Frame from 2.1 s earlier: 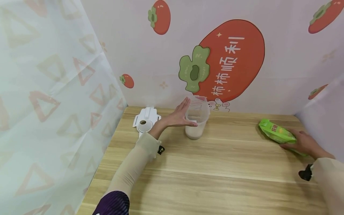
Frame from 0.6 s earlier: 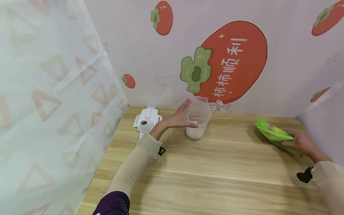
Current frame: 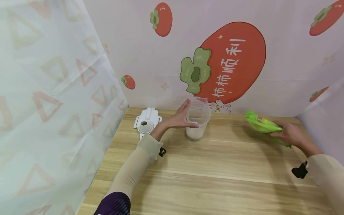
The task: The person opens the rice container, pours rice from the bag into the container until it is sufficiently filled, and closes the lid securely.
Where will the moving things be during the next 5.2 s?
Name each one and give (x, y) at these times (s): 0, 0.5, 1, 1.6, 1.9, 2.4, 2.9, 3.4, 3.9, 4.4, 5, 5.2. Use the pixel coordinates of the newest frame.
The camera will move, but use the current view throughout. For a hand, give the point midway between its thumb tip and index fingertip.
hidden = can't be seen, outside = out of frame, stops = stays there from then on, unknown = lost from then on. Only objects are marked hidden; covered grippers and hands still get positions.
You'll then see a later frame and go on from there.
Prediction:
green rice bag: (266, 125) (257, 120) (246, 116) (234, 110) (228, 108) (223, 105) (219, 103) (215, 103) (212, 103) stops
right hand: (272, 131) (261, 124) (251, 120) (240, 114) (236, 111) (230, 106) (225, 104) (222, 104) (221, 104) (219, 103) stops

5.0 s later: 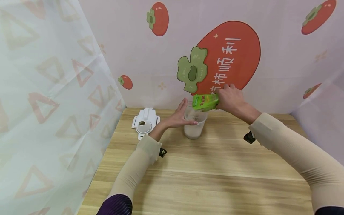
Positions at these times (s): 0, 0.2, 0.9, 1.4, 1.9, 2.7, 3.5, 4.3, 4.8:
green rice bag: (207, 102) (207, 102) (206, 102) (205, 102) (204, 103) (202, 102) (201, 100) (202, 100) (205, 100)
right hand: (216, 101) (215, 100) (215, 99) (213, 99) (213, 98) (210, 93) (209, 91) (211, 92) (214, 97)

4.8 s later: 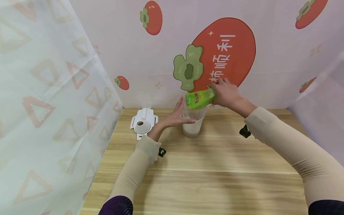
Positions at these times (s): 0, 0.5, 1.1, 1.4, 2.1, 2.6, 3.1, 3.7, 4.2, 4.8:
green rice bag: (202, 98) (206, 98) (209, 100) (211, 100) (219, 102) (230, 106) (241, 110) (247, 116) (251, 120) (256, 122)
right hand: (211, 95) (216, 99) (216, 100) (215, 100) (223, 105) (235, 109) (246, 113) (253, 118) (259, 122) (266, 123)

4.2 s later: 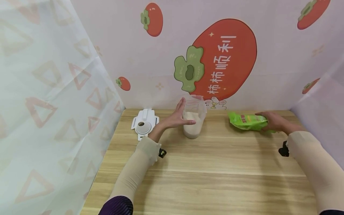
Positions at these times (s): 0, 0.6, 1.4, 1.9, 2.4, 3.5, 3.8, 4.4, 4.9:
green rice bag: (250, 121) (256, 124) (261, 124) stops
right hand: (261, 123) (268, 125) (267, 123) (261, 117) (248, 115) (225, 117) (219, 118) (210, 121) (207, 122)

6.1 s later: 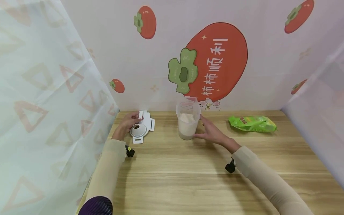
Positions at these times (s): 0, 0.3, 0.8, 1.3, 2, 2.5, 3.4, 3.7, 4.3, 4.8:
white container lid with spout: (140, 125) (140, 125) (141, 126) (144, 124) (150, 117) (153, 113) (165, 106) (171, 106) (182, 107) (187, 109)
left hand: (140, 116) (140, 116) (141, 116) (142, 115) (147, 106) (150, 102) (163, 93) (170, 93) (181, 94) (186, 96)

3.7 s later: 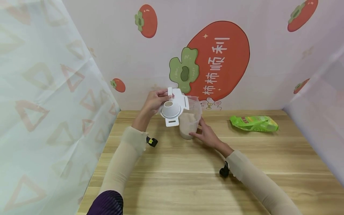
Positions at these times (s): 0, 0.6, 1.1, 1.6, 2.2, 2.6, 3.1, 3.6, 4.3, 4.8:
white container lid with spout: (173, 105) (183, 106) (188, 108) stops
left hand: (171, 93) (182, 94) (187, 96) (191, 97) (191, 97) (188, 95) (181, 94) (178, 101) (179, 108) (180, 109)
right hand: (193, 123) (192, 123) (192, 124) (192, 123) (193, 123) (193, 125) (202, 122) (208, 113) (200, 112) (197, 114)

